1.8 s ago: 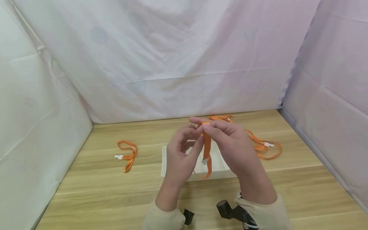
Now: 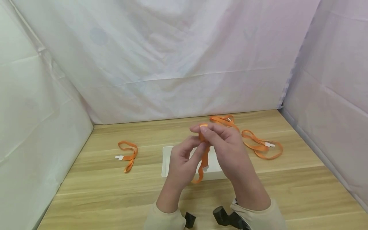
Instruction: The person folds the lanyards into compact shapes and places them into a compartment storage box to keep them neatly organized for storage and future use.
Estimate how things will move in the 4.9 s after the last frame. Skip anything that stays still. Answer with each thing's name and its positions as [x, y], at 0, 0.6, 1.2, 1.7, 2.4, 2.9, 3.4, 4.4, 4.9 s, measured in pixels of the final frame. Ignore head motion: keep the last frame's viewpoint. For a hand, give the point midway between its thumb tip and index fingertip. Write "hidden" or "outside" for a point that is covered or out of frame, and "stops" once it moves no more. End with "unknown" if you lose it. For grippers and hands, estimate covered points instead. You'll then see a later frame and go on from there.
orange lanyard with white clip: [205, 149] [206, 145] [206, 144] [205, 144] [200, 135] [205, 144] [205, 144] [201, 146] [199, 144]
left hand: [209, 146] [210, 153] [201, 141] [200, 135] [201, 135] [200, 138] [199, 141] [207, 146] [205, 148]
right hand: [197, 131] [203, 127] [202, 127] [200, 132] [197, 129] [200, 130] [199, 131] [194, 131] [192, 127]

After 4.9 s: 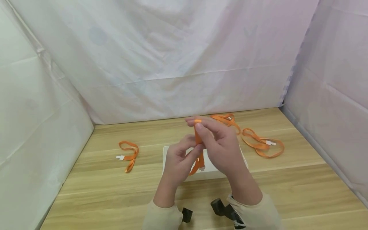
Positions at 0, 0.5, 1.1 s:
orange lanyard with white clip: [199, 144] [191, 142] hidden
right hand: [192, 127] [201, 129] unknown

